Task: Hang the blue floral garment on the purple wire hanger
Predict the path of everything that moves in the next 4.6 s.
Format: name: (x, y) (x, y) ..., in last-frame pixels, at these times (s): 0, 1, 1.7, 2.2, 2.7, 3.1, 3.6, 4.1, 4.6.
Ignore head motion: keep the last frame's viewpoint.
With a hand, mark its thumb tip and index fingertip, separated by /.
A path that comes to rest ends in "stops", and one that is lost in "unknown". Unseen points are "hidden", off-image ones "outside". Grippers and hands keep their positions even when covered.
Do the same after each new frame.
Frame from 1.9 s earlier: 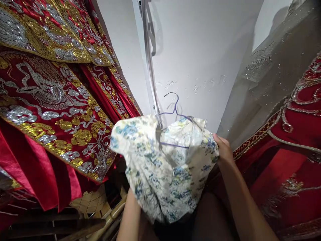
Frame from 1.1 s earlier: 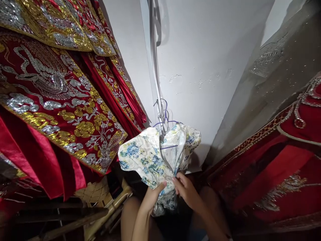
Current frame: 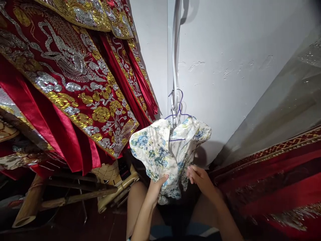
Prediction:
blue floral garment: (168, 157) (176, 150) (178, 149) (173, 149) (182, 151) (188, 149) (191, 165) (187, 176) (172, 164)
purple wire hanger: (177, 124) (178, 123) (180, 116) (179, 115) (175, 121) (182, 121) (173, 118) stops
left hand: (169, 173)/(162, 163) (178, 171)/(180, 172) (175, 154)/(177, 146) (148, 123)/(150, 124) (147, 146)/(149, 140) (169, 152)/(170, 145) (178, 162)/(181, 165) (177, 198)/(175, 187) (146, 158)/(142, 162)
right hand: (186, 167)/(189, 178) (177, 168)/(176, 180) (185, 129)/(181, 138) (180, 143)/(182, 153) (190, 164)/(193, 177) (198, 161)/(195, 162) (176, 167)/(174, 161) (193, 153)/(191, 154) (191, 138)/(189, 137)

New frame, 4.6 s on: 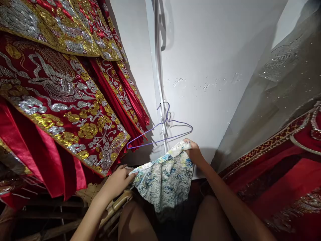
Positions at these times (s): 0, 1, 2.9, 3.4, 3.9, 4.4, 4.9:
blue floral garment: (165, 177) (168, 175) (171, 173) (163, 173) (158, 173) (159, 173) (162, 162)
purple wire hanger: (161, 131) (177, 136) (162, 130) (163, 133) (165, 135) (164, 136) (162, 133)
left hand: (137, 173)/(134, 178) (141, 152)/(140, 155) (154, 134)/(155, 139) unknown
right hand: (182, 148)/(180, 147) (189, 155)/(196, 160) (224, 202)/(206, 175) (209, 193)/(189, 188) (175, 180)/(178, 187) (169, 182)/(168, 186) (165, 189)/(168, 198)

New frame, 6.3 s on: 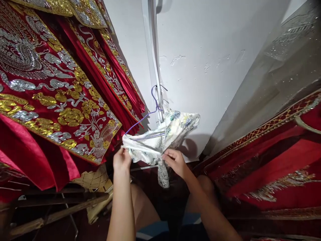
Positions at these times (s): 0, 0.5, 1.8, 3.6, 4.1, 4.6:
blue floral garment: (163, 144) (179, 162) (160, 158) (137, 186) (167, 164) (168, 152)
purple wire hanger: (155, 120) (149, 118) (168, 123) (130, 157) (170, 132) (172, 111)
left hand: (128, 143)/(130, 142) (175, 152)/(176, 155) (135, 132)/(141, 124) (138, 124)/(147, 141) unknown
right hand: (163, 156)/(166, 161) (178, 161)/(174, 164) (182, 141)/(181, 135) (179, 146)/(176, 136) (226, 132)/(220, 135) (226, 116)/(219, 119)

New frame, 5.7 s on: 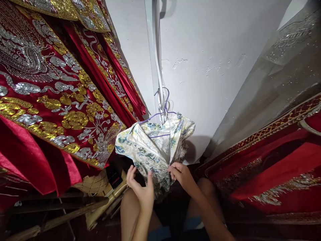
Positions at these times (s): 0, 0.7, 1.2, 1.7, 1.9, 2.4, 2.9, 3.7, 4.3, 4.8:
blue floral garment: (154, 153) (170, 148) (162, 150) (173, 147) (178, 146) (188, 172) (168, 170) (170, 157) (179, 160) (184, 162)
purple wire hanger: (164, 122) (170, 116) (170, 116) (163, 122) (166, 123) (162, 122) (162, 122) (177, 122) (171, 121) (168, 119)
left hand: (151, 171)/(138, 166) (167, 167)/(169, 168) (151, 123)/(152, 123) (140, 145)/(140, 147) (157, 149)/(155, 147) (181, 154)/(183, 156) (154, 174)/(152, 178) (142, 135)/(144, 132) (142, 128)/(143, 125) (145, 128)/(148, 128)
right hand: (168, 167)/(169, 174) (174, 120)/(171, 125) (168, 137)/(173, 143) (176, 161)/(177, 167) (187, 164)/(189, 170) (179, 168)/(177, 172) (178, 135)/(171, 129) (195, 141)/(200, 147) (208, 134)/(206, 136) unknown

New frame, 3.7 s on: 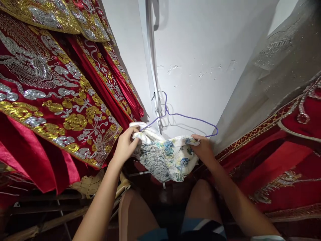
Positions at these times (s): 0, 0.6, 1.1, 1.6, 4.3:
blue floral garment: (165, 157) (173, 160) (178, 162) (168, 158) (154, 159)
purple wire hanger: (172, 124) (166, 123) (163, 121) (161, 119) (156, 124)
left hand: (138, 137)/(140, 133) (138, 130)/(139, 127) (141, 129)/(144, 130) (129, 133)/(131, 133) unknown
right hand: (189, 143)/(193, 147) (201, 136)/(199, 137) unknown

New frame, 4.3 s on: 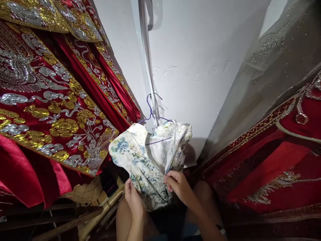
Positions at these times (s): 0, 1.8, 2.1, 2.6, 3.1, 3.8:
blue floral garment: (151, 164) (161, 155) (177, 156) (173, 183) (157, 172) (157, 161)
purple wire hanger: (153, 127) (150, 128) (156, 128) (156, 128) (156, 128) (165, 127)
right hand: (163, 178)/(166, 185) (167, 172)/(168, 178) (177, 179)/(182, 185) (173, 176)/(173, 176) (172, 140)/(175, 142) (181, 145)/(187, 147)

